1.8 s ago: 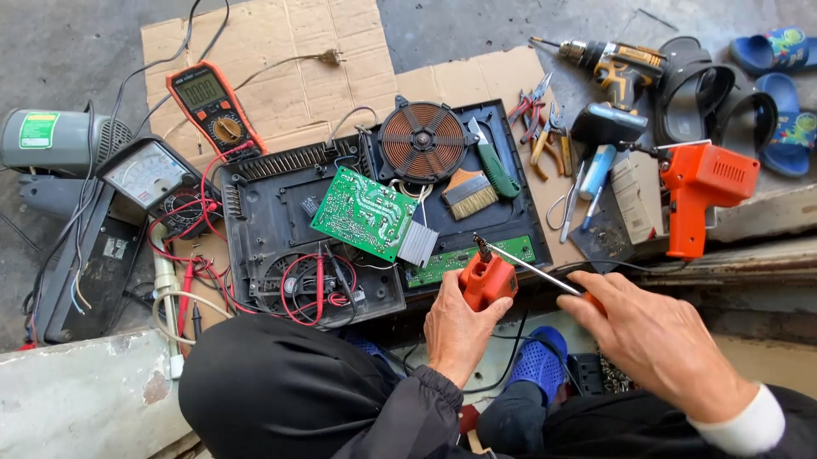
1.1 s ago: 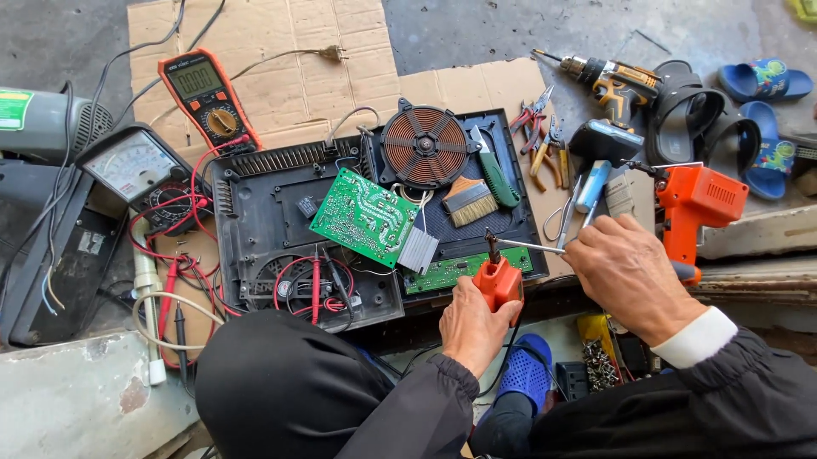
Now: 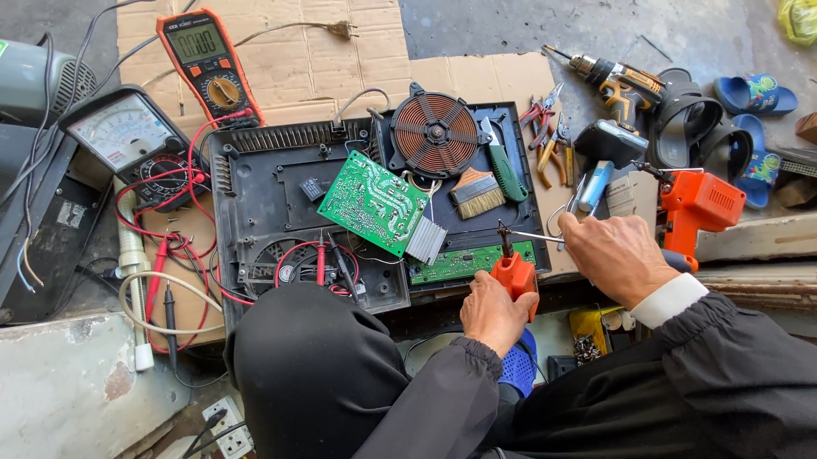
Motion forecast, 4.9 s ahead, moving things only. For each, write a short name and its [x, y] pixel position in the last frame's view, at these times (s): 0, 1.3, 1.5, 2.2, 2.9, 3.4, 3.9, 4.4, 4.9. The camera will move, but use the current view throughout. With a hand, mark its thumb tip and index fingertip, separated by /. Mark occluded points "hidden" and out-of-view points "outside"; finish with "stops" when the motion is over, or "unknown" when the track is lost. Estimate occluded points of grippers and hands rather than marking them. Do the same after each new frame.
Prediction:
orange soldering gun with label: [514, 279] [523, 295] [522, 312] [476, 341] [494, 334] [527, 314] [519, 256] [513, 254] [503, 259]
long screwdriver with orange and dark handle: [600, 247] [610, 268] [594, 273] [509, 241] [617, 249] [565, 372] [538, 389] [530, 390] [580, 394]
left hand: [536, 295]/[491, 283] [540, 299]/[507, 301] [542, 315]/[507, 308] [494, 347]/[470, 342] [510, 335]/[486, 330] [550, 313]/[522, 306] [544, 250]/[513, 251] [534, 247]/[508, 248] [520, 258]/[508, 259]
right hand: [579, 235]/[580, 237] [593, 251]/[585, 271] [578, 274]/[565, 287] [483, 251]/[494, 252] [580, 256]/[573, 249] [543, 380]/[532, 385] [529, 394]/[525, 390] [519, 395]/[518, 393] [570, 407]/[564, 399]

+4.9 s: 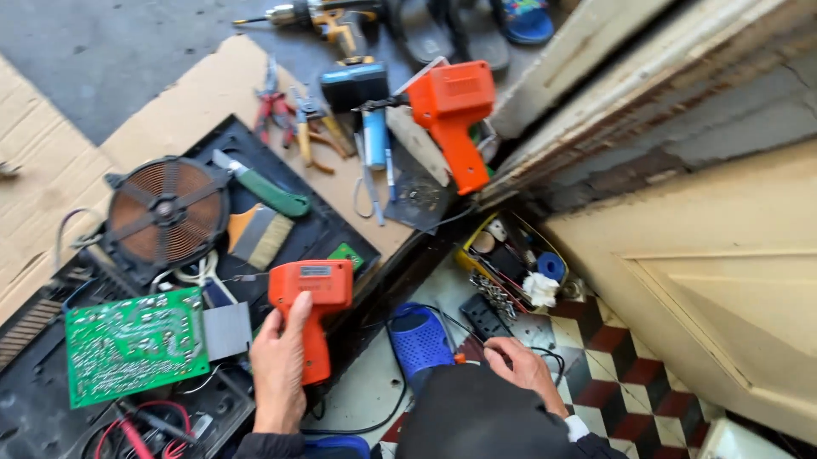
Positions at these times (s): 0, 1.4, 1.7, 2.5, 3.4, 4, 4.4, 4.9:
yellow and red packet piled with screws: [488, 283] [487, 287] [492, 278] [486, 281] [502, 279] [506, 279] stops
left hand: [303, 297]/[307, 296] [416, 360]/[397, 330] [464, 340]/[456, 330] [476, 333]/[472, 321] [474, 301]/[477, 288] [471, 289]/[475, 282] [478, 291]/[479, 277] [485, 286]/[484, 270]
right hand: [489, 354]/[484, 346] [528, 312]/[520, 314] [533, 313]/[530, 314] [526, 325]/[519, 327] [540, 322]/[531, 325] [545, 322]/[535, 325] stops

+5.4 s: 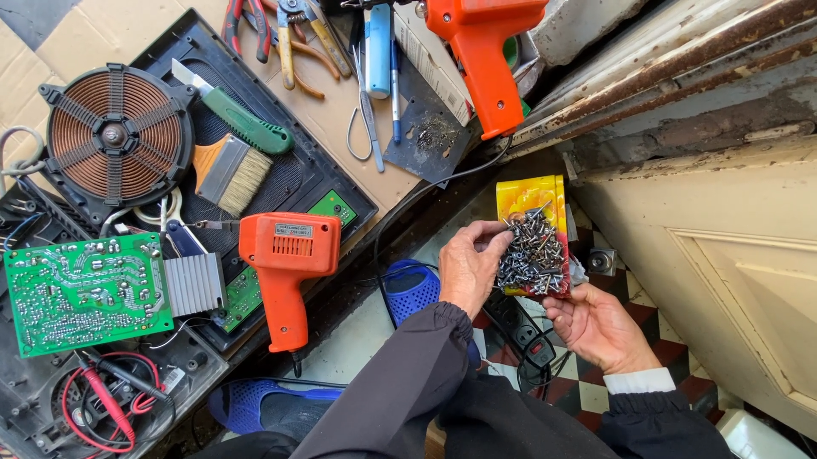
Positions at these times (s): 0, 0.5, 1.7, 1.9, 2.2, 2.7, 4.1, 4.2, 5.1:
left hand: [508, 238]/[505, 226] [507, 232]/[506, 226] [501, 254]/[509, 242] [502, 255]/[510, 244] [506, 257]/[510, 247] [538, 260]/[537, 251] [535, 260]/[535, 245] stops

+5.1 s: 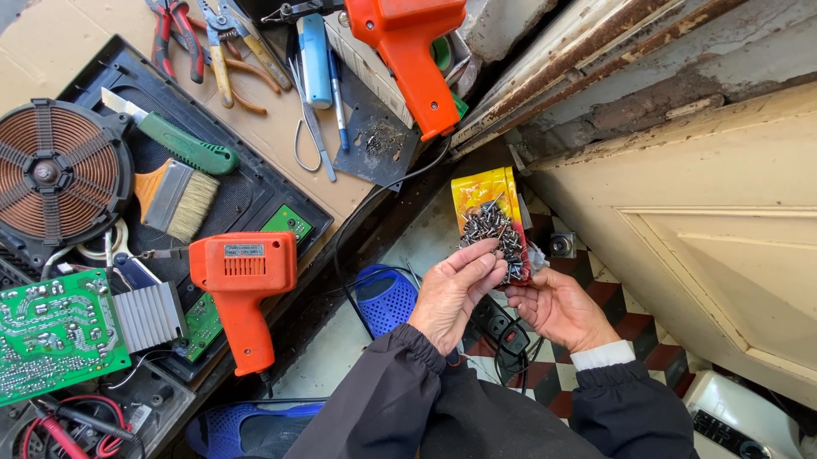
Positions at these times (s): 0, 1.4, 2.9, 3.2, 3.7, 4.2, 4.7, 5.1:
yellow and red packet piled with screws: [492, 228] [501, 226] [495, 226] [497, 227] [500, 230] [503, 228] [510, 228] [514, 228]
left hand: [492, 258]/[492, 241] [335, 285]/[341, 266] [522, 235]/[522, 232] [523, 236]/[525, 228] [458, 282]/[456, 267] [482, 294]/[468, 275] [490, 295]/[472, 270] [489, 290]/[473, 270]
right hand: [533, 276]/[512, 278] [537, 271]/[521, 271] [533, 279]/[522, 280] [535, 281]/[524, 282] [545, 278]/[521, 284] [546, 274]/[522, 278] stops

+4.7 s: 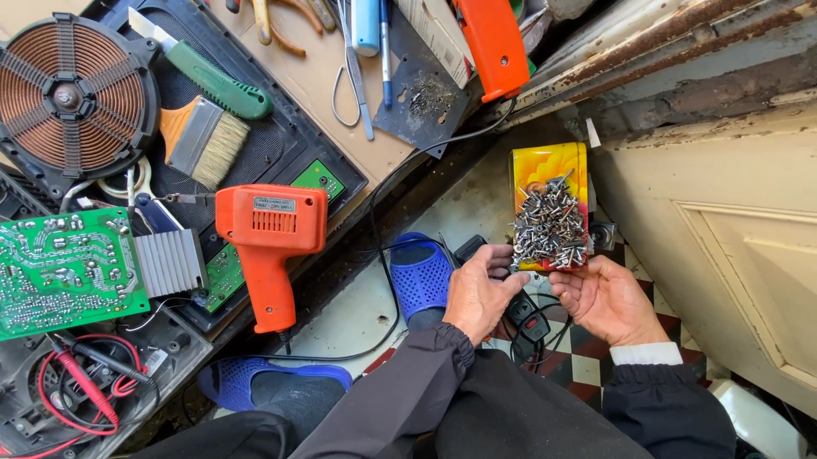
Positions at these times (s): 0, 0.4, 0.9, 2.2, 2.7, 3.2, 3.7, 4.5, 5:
left hand: [527, 277]/[509, 249] [528, 272]/[512, 249] [525, 271]/[511, 253] [549, 276]/[546, 252] [549, 272]/[540, 259] [561, 275]/[548, 263] [562, 270]/[557, 265] [540, 240]/[549, 238] [535, 240]/[549, 239]

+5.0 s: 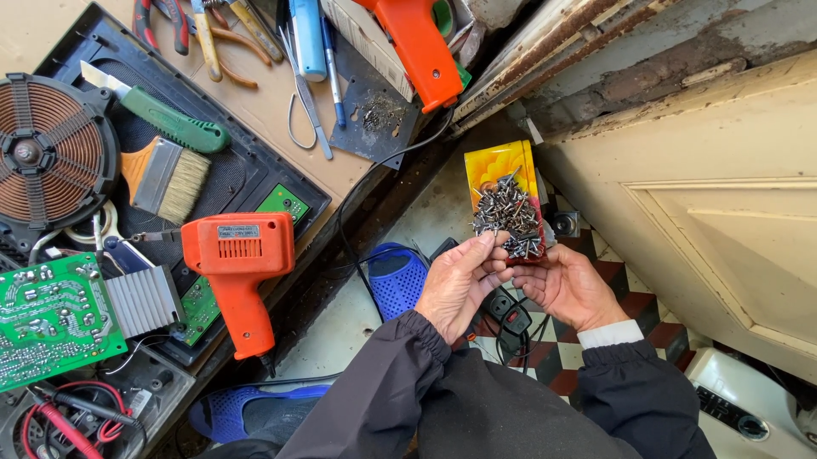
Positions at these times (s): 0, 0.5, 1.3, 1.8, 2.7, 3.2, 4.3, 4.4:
left hand: [491, 237]/[506, 235] [495, 250]/[492, 248] [499, 257]/[500, 258] [492, 255]/[494, 255] [496, 257]/[492, 231] [513, 273]/[522, 233] [488, 261]/[497, 243] [485, 264]/[486, 251]

